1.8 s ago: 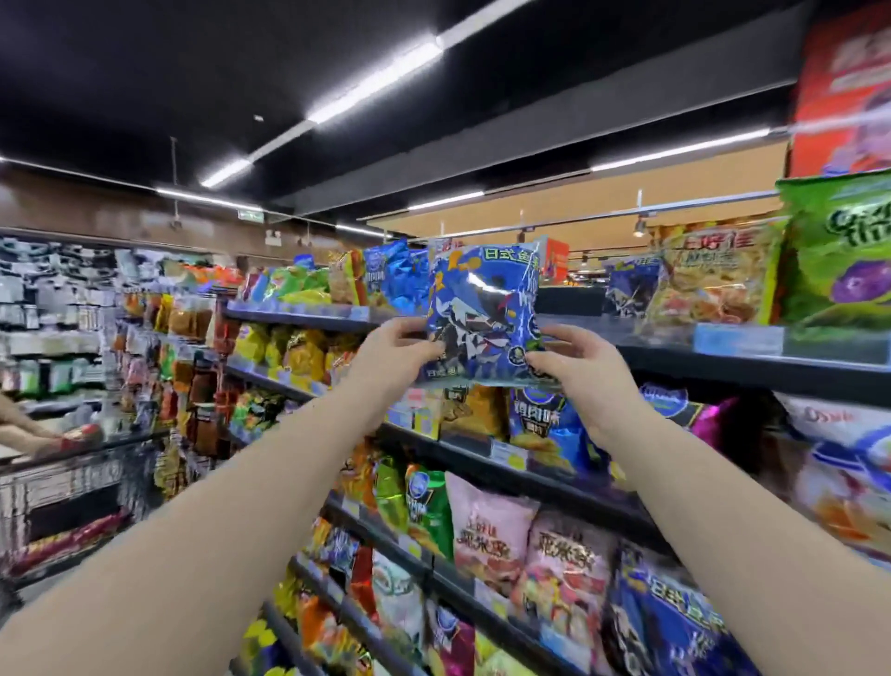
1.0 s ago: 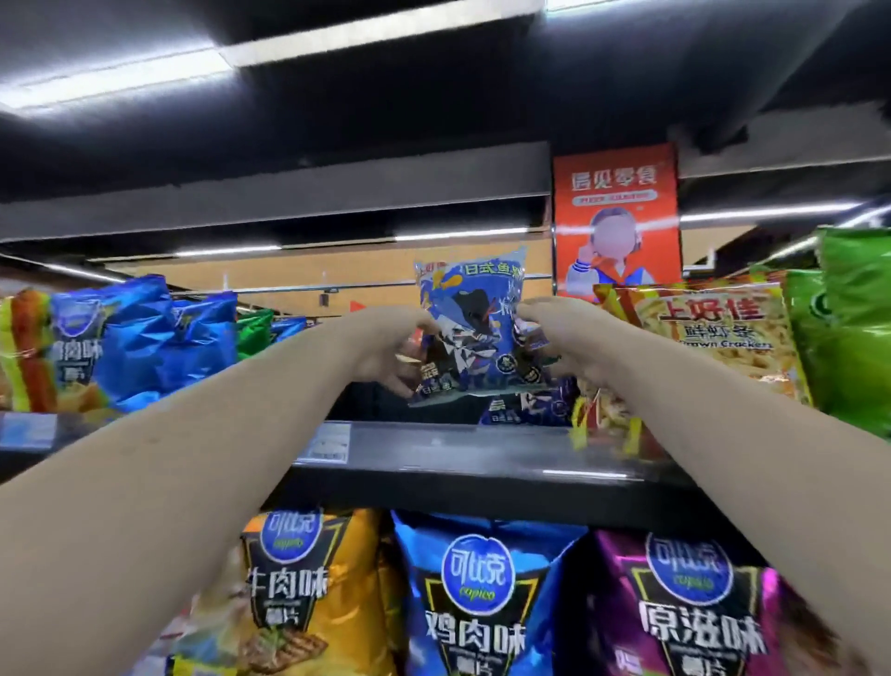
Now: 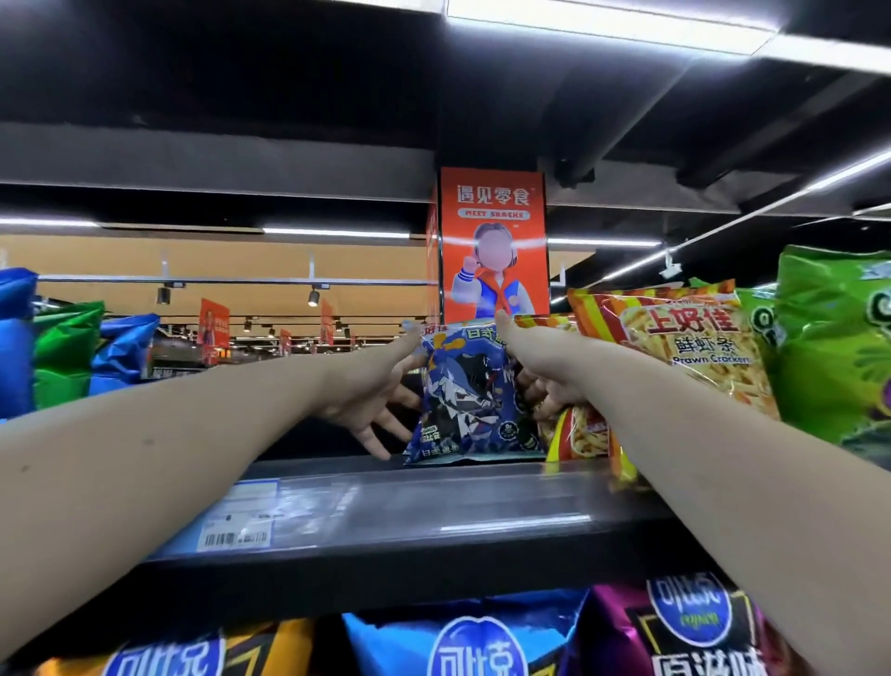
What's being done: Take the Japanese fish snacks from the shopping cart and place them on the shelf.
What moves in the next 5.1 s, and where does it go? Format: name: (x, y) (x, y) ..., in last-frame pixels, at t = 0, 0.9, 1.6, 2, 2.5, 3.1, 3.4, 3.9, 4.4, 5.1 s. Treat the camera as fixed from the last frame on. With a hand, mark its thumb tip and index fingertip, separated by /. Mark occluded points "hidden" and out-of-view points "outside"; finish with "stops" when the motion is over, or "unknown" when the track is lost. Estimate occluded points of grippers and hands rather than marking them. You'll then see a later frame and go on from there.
left hand: (421, 319)/(433, 351) (458, 361)/(467, 330) outside unknown
right hand: (495, 310)/(513, 343) (535, 358)/(524, 332) unknown

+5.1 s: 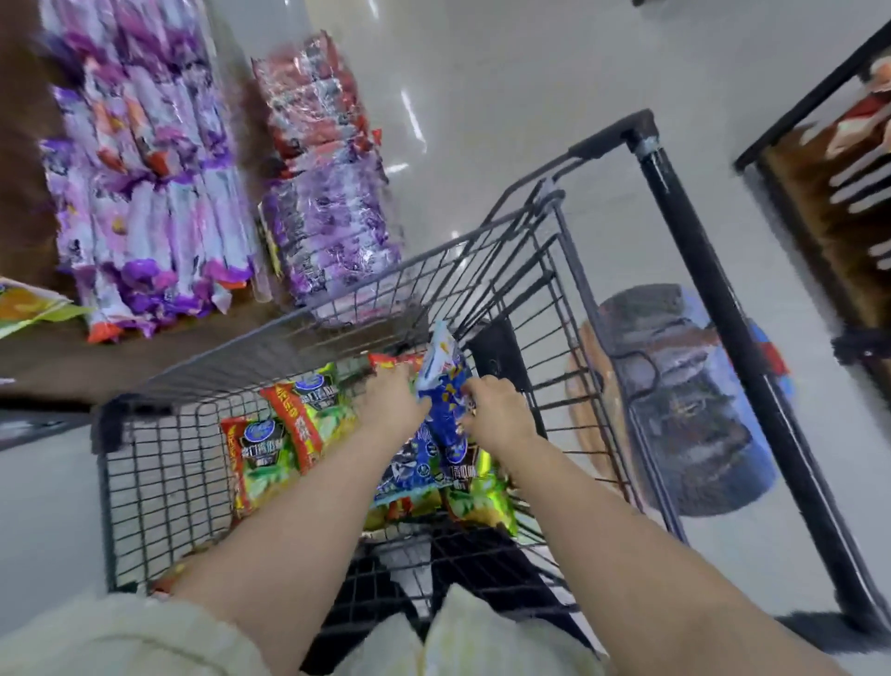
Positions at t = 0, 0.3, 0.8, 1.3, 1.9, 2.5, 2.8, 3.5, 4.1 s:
blue Japanese fish snack bag: (443, 383) (447, 385) (390, 399) (257, 483) outside outside outside hidden hidden
left hand: (427, 399)/(410, 374) (436, 377)/(420, 365) (340, 411)/(341, 407) (133, 519)/(137, 504) outside outside outside unknown
right hand: (465, 412)/(463, 388) (474, 418)/(472, 401) (445, 425)/(448, 382) (303, 493)/(302, 468) outside outside outside unknown

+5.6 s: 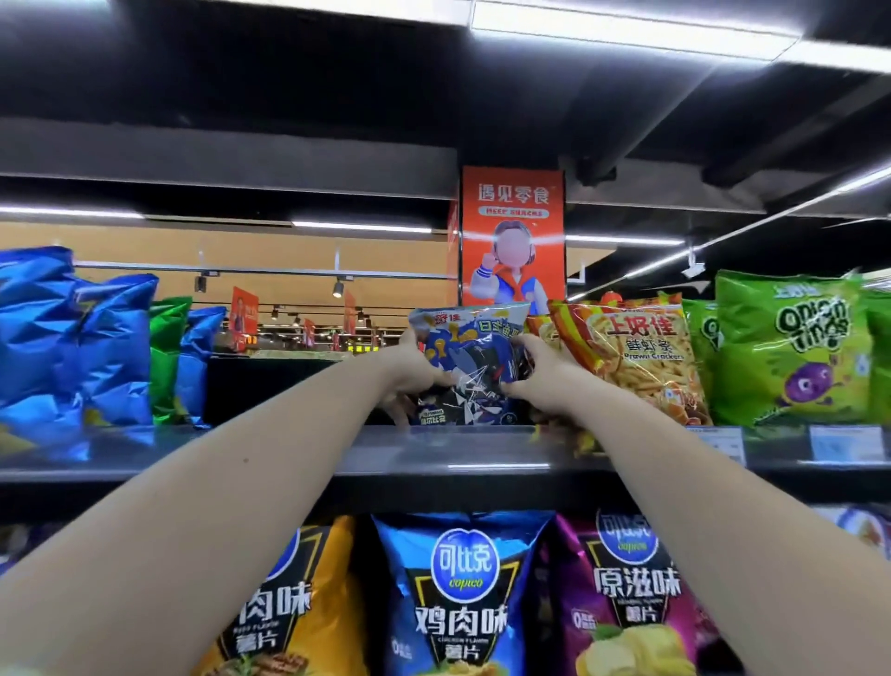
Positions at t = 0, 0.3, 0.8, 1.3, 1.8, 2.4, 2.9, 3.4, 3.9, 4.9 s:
blue Japanese fish snack bag: (471, 367) (471, 364) (484, 361) (516, 364) (521, 368) hidden hidden hidden hidden hidden
left hand: (459, 380)/(415, 333) (460, 374)/(417, 337) (465, 373)/(439, 329) (483, 369)/(488, 340) (813, 471)/(806, 428) outside unknown
right hand: (497, 385)/(510, 335) (500, 380)/(504, 333) (534, 388)/(526, 354) (599, 415)/(591, 384) outside unknown

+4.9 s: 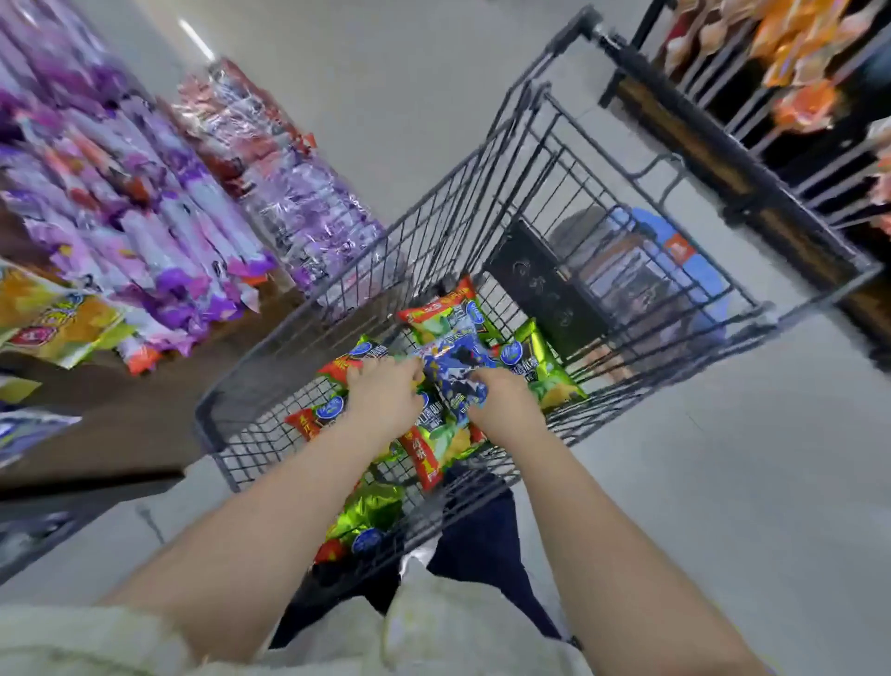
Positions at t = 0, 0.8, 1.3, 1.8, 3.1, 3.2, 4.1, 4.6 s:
blue Japanese fish snack bag: (455, 369) (466, 369) (459, 377) (231, 482) hidden hidden hidden hidden
left hand: (413, 395)/(417, 379) (455, 386)/(442, 392) (438, 393)/(425, 392) (224, 579)/(198, 568) unknown
right hand: (471, 407)/(473, 379) (495, 369)/(504, 367) (485, 376)/(486, 369) (289, 500)/(264, 460) unknown

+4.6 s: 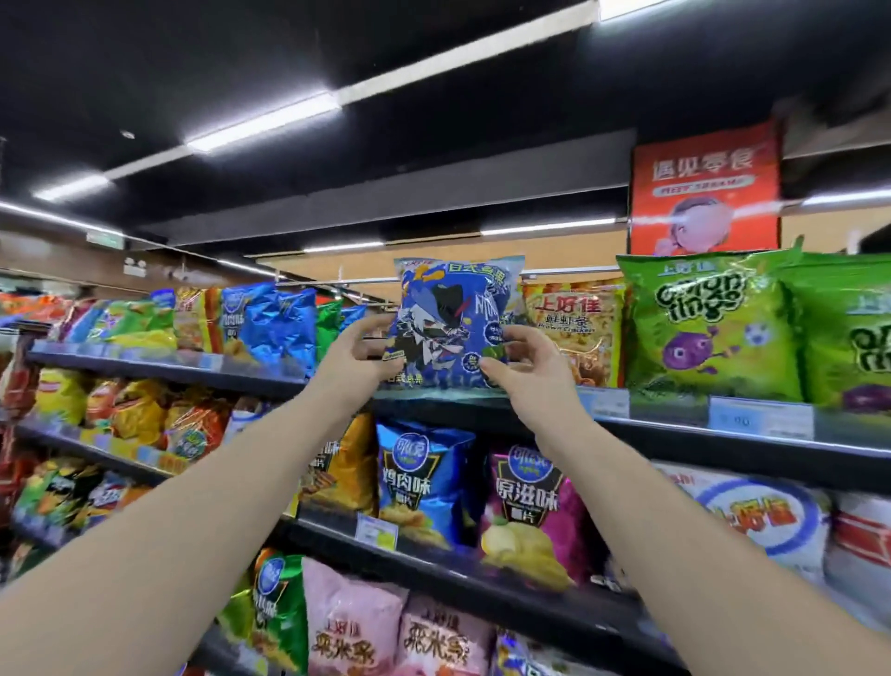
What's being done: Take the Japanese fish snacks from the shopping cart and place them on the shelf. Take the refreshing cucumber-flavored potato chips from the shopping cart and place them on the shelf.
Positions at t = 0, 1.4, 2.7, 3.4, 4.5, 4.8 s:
left hand: (400, 364)/(397, 323) (437, 356)/(438, 328) unknown

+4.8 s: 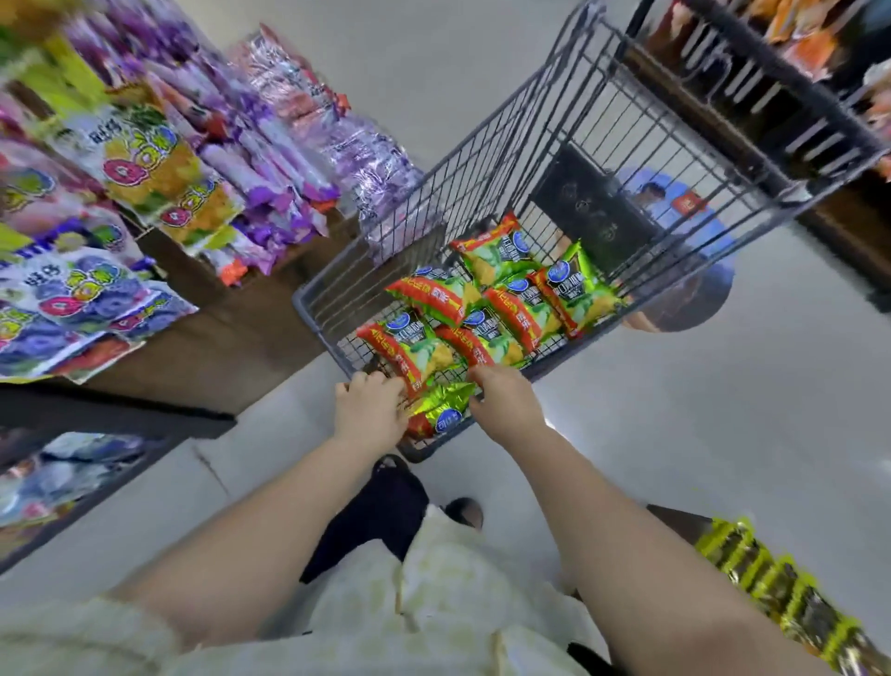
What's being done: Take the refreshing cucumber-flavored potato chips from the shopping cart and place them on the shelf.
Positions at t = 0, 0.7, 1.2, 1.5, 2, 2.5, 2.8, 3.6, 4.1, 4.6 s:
green cucumber potato chip bag: (441, 408) (441, 408) (440, 399) (444, 390) (404, 344) (216, 506) outside hidden hidden hidden
left hand: (405, 405)/(403, 387) (409, 377)/(406, 371) (402, 415)/(405, 407) (406, 403)/(416, 397) (343, 364)/(349, 361) (15, 638)/(58, 634) outside unknown
right hand: (480, 396)/(469, 375) (477, 371)/(463, 362) (479, 375)/(480, 378) (485, 365)/(475, 366) (472, 336)/(420, 299) (294, 484)/(263, 459) outside unknown

